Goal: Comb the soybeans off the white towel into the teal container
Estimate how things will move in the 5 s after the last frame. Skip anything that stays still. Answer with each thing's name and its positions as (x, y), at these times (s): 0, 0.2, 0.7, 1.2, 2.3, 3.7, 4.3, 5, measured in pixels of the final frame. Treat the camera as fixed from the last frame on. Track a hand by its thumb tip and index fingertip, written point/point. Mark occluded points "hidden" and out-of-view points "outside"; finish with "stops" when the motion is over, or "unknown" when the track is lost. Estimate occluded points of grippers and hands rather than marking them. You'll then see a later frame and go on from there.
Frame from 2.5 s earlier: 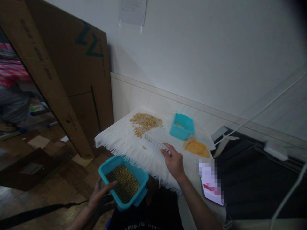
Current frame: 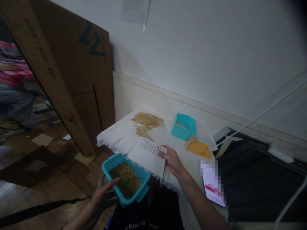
white plastic comb scraper: (148, 155) (161, 143) (160, 144) (156, 144) (162, 140) (151, 145) (147, 146) (152, 152)
right hand: (158, 149)/(159, 147) (168, 142)/(170, 140) (167, 141)/(169, 139) (163, 141)/(165, 139) (168, 137)/(171, 135) (158, 141)/(160, 139) (155, 142)/(157, 141) (159, 147)/(161, 146)

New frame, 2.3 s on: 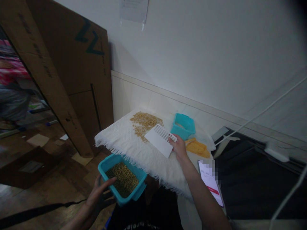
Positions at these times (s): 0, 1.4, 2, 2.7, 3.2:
white plastic comb scraper: (161, 140) (150, 145) (147, 147) (151, 152) (152, 157)
right hand: (168, 137)/(170, 135) (157, 141)/(160, 139) (154, 143)/(156, 141) (158, 148)/(160, 146) (160, 152)/(161, 150)

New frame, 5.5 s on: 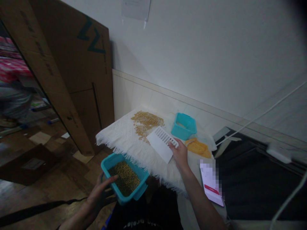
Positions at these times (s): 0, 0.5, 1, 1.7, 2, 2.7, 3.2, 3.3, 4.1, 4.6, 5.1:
white plastic comb scraper: (162, 143) (160, 146) (159, 147) (157, 147) (156, 146) (154, 147) (151, 148) (151, 148) (158, 156) stops
right hand: (168, 141)/(170, 140) (168, 143)/(170, 141) (166, 144)/(168, 142) (164, 144)/(166, 142) (163, 143)/(165, 141) (161, 143)/(163, 142) (159, 144)/(160, 142) (159, 144)/(160, 142) (167, 153)/(167, 150) stops

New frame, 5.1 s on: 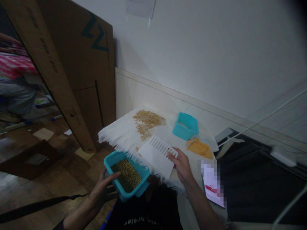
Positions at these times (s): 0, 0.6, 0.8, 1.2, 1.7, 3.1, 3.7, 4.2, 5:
white plastic comb scraper: (158, 155) (157, 156) (156, 156) (161, 157) (154, 149) (147, 152) (151, 152) (171, 146) (153, 140)
right hand: (167, 152)/(168, 150) (166, 152)/(167, 150) (166, 153)/(166, 151) (170, 153)/(171, 150) (162, 146)/(164, 144) (155, 148)/(157, 145) (159, 148)/(161, 145) (177, 143)/(180, 142) (159, 137)/(162, 136)

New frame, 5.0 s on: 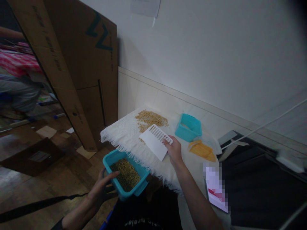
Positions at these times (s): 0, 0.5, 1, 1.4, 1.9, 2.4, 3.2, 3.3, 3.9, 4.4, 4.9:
teal plastic container with beans: (126, 174) (126, 174) (126, 173) (125, 172) (125, 173) (124, 171) (123, 168) (123, 168) (123, 171) stops
white plastic comb scraper: (156, 141) (151, 142) (148, 142) (146, 142) (154, 141) (147, 141) (142, 145) (141, 147) (161, 142) (167, 140) (164, 134)
right hand: (162, 138)/(165, 137) (159, 138)/(161, 136) (155, 139)/(157, 136) (154, 139)/(156, 137) (161, 139)/(163, 137) (153, 138)/(155, 136) (149, 142)/(151, 139) (147, 143)/(149, 141) (167, 139)/(169, 137) (174, 137)/(176, 136) (171, 133)/(173, 132)

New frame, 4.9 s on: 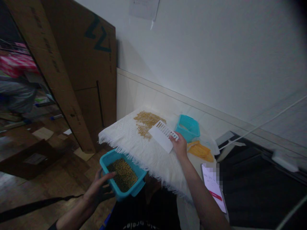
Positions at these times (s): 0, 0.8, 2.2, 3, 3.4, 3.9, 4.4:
white plastic comb scraper: (163, 135) (162, 136) (157, 145) (158, 146) (154, 148) (152, 147) (151, 147)
right hand: (169, 134)/(172, 133) (168, 135)/(169, 132) (166, 151)/(165, 148) (167, 151)/(165, 148) (162, 153)/(160, 149) (160, 152)/(157, 148) (159, 151)/(156, 148)

